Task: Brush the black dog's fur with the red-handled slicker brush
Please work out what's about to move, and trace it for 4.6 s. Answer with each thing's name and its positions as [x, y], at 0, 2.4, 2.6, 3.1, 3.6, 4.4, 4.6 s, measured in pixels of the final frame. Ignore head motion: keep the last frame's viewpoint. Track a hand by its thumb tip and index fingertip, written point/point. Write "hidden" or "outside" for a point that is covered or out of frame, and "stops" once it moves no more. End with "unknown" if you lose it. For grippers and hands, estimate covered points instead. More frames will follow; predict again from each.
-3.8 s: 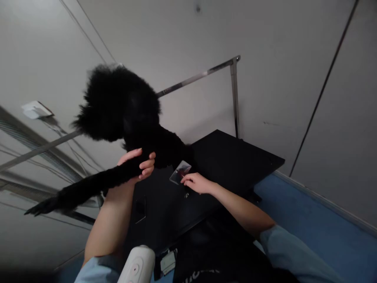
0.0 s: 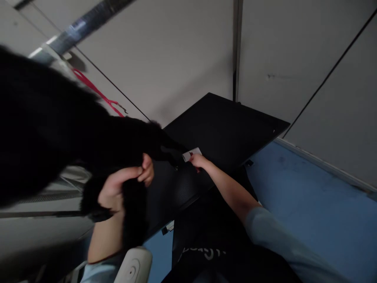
red-handled slicker brush: [193, 156] [211, 159] [211, 159] [211, 159] [211, 159] [196, 148] [159, 166]
fluffy black dog: [82, 141] [155, 110] [165, 120] [168, 132] [156, 137] [154, 153] [153, 158]
right hand: [190, 161]/[189, 163] [190, 170]/[196, 172] [192, 176]/[193, 173] [195, 182]/[197, 172] [193, 184]/[195, 177] [192, 151]/[194, 148] [159, 172]/[164, 166]

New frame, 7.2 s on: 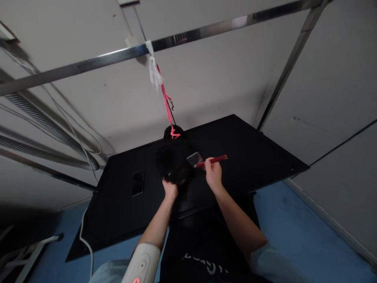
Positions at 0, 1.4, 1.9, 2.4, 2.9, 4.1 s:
red-handled slicker brush: [201, 164] [205, 153] [207, 175] [205, 179] [200, 180] [220, 178]
fluffy black dog: hidden [186, 180] [186, 178] [183, 171] [176, 175] [185, 171]
right hand: [202, 160]/[201, 161] [196, 158]/[199, 159] [205, 166]/[207, 169] [208, 164]/[209, 167] [205, 163]/[207, 164] [220, 173]/[220, 174]

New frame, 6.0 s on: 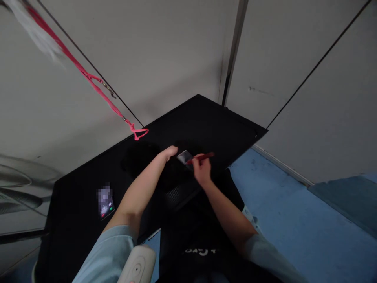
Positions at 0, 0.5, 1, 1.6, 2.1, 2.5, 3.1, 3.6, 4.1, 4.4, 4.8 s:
red-handled slicker brush: [190, 160] [222, 148] [214, 158] [183, 171] [179, 169] [175, 192] [177, 191] [184, 165] [175, 173] [171, 158] [172, 164]
fluffy black dog: [160, 165] [164, 166] [169, 167] [159, 183] [160, 184] [157, 183] [156, 182] [158, 183] stops
right hand: [199, 159]/[199, 159] [213, 152]/[212, 152] [221, 153]/[221, 153] [179, 164]/[180, 164] [172, 164]/[174, 162] [170, 167]/[172, 166] [169, 171]/[172, 170] [175, 162]/[178, 158] [170, 166]/[172, 162] [169, 164]/[171, 160] [167, 164]/[169, 160]

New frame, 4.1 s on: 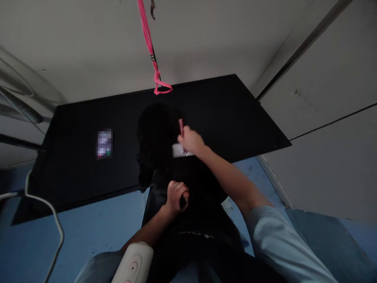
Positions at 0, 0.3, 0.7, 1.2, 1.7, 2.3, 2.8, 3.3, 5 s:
red-handled slicker brush: [183, 147] [184, 130] [184, 137] [175, 141] [175, 171] [177, 172] [176, 172] [192, 194] [176, 155]
left hand: [186, 192]/[188, 195] [187, 191]/[188, 196] [176, 185]/[177, 178] [179, 184]/[183, 178] [171, 188]/[176, 183] [118, 160]/[107, 153] [119, 160]/[106, 153] [170, 169]/[165, 175] [161, 178]/[167, 174]
right hand: [180, 137]/[184, 135] [180, 135]/[183, 132] [178, 134]/[181, 131] [172, 138]/[175, 134] [171, 152]/[173, 152] [169, 161]/[171, 161] [170, 161]/[170, 160] [187, 182]/[189, 179] [182, 139]/[187, 139]

